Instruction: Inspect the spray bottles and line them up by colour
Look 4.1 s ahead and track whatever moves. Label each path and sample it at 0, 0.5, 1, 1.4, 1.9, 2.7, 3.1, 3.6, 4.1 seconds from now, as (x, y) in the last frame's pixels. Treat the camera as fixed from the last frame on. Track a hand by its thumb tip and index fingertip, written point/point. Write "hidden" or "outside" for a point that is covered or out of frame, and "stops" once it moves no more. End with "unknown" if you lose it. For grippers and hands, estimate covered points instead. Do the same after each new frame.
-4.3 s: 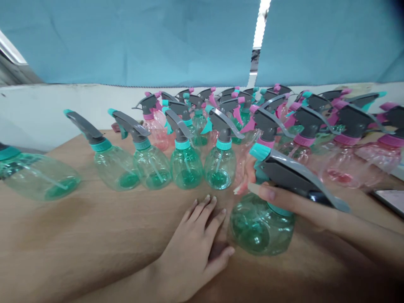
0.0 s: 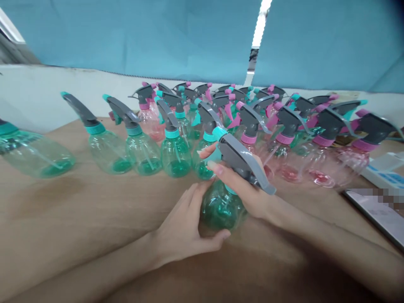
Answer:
green spray bottle: (225, 194) (173, 221) (43, 256) (15, 224) (64, 171) (76, 155) (65, 155) (67, 151) (67, 151)
green spray bottle: (105, 144) (105, 144) (105, 144) (105, 144) (105, 144) (102, 153) (94, 158) (83, 202) (156, 222)
left hand: (222, 229)/(216, 180) (184, 253)/(173, 191) (69, 290)/(48, 227) (34, 250)/(25, 209) (62, 190)/(47, 169) (75, 167)/(61, 152) (61, 169)/(48, 153) (81, 230)/(62, 186) (138, 298)/(138, 209)
right hand: (210, 168)/(209, 160) (136, 194)/(144, 180) outside outside (41, 126)/(56, 100) (75, 123)/(80, 110) (61, 126)/(66, 114) outside (109, 297)/(91, 189)

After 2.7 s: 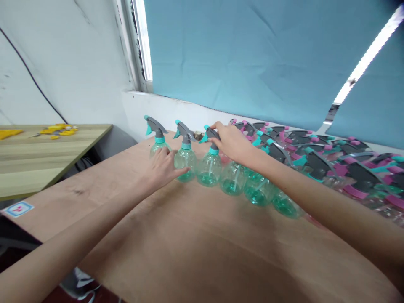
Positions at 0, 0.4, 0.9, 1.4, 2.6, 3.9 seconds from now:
green spray bottle: (211, 162) (209, 165) (215, 198) (264, 237) (352, 242) (363, 244)
left hand: (189, 167)/(179, 153) (187, 167)/(178, 153) (217, 221)/(204, 181) outside/(271, 220) (305, 262)/(294, 226) (302, 256)/(297, 228)
right hand: (212, 139)/(212, 130) (209, 140)/(207, 131) (222, 169)/(213, 153) (324, 289)/(296, 198) (352, 214)/(332, 200) (361, 210)/(340, 209)

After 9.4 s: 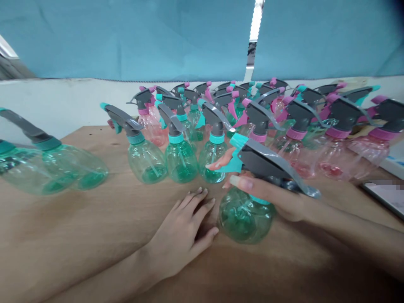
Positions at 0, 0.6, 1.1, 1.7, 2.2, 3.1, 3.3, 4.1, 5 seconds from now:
right hand: (229, 176)/(222, 178) (229, 183)/(218, 180) (230, 184)/(215, 166) (230, 184)/(215, 160) (230, 185)/(215, 172) (229, 181)/(228, 178) (235, 177)/(236, 184) (231, 181)/(222, 172) (231, 185)/(218, 173)

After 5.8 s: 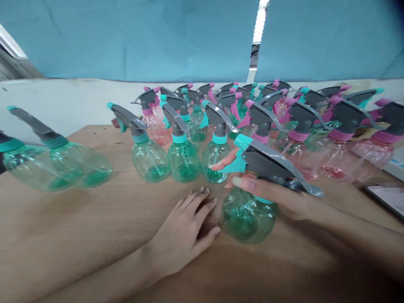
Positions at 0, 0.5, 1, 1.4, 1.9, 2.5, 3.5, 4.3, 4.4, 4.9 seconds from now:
green spray bottle: (254, 204) (256, 206) (253, 205) (252, 205) (210, 216) (114, 226) (111, 174) (117, 162) (115, 163) (113, 160)
left hand: (216, 230)/(217, 202) (216, 229)/(217, 201) (216, 228)/(218, 203) (218, 231)/(218, 196) (223, 257)/(204, 191) (117, 267)/(99, 208) (100, 243)/(96, 216) (85, 247)/(98, 221) (83, 247)/(98, 221) (84, 251)/(100, 222)
right hand: (234, 183)/(221, 170) (236, 177)/(238, 184) (232, 182)/(224, 170) (232, 180)/(218, 166) (170, 202)/(167, 186) (44, 259)/(65, 219) (77, 168)/(94, 158) (89, 157)/(103, 145) (86, 163)/(104, 145) (116, 114)/(138, 108)

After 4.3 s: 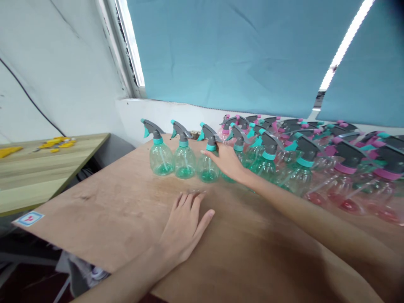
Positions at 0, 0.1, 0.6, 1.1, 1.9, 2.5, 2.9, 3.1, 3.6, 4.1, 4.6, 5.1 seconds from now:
green spray bottle: (237, 153) (237, 153) (237, 153) (235, 151) (277, 192) (290, 203) (287, 202) (297, 201) (322, 203) (327, 203) (337, 202) (340, 209)
left hand: (210, 210)/(207, 196) (210, 209)/(207, 196) (213, 211)/(211, 197) (212, 211)/(210, 196) (213, 215)/(215, 198) (264, 229)/(250, 195) (291, 230)/(273, 191) (304, 233)/(281, 193) (296, 236)/(285, 208) (280, 225)/(276, 206) stops
right hand: (204, 151)/(207, 145) (204, 154)/(209, 145) (242, 126)/(248, 124) (235, 124)/(240, 128) (281, 149)/(282, 148) (301, 174)/(301, 173) (314, 198)/(300, 171) (313, 190)/(301, 165) (317, 189)/(293, 169) (315, 181)/(301, 170) (341, 177)/(323, 183) (338, 182)/(317, 185)

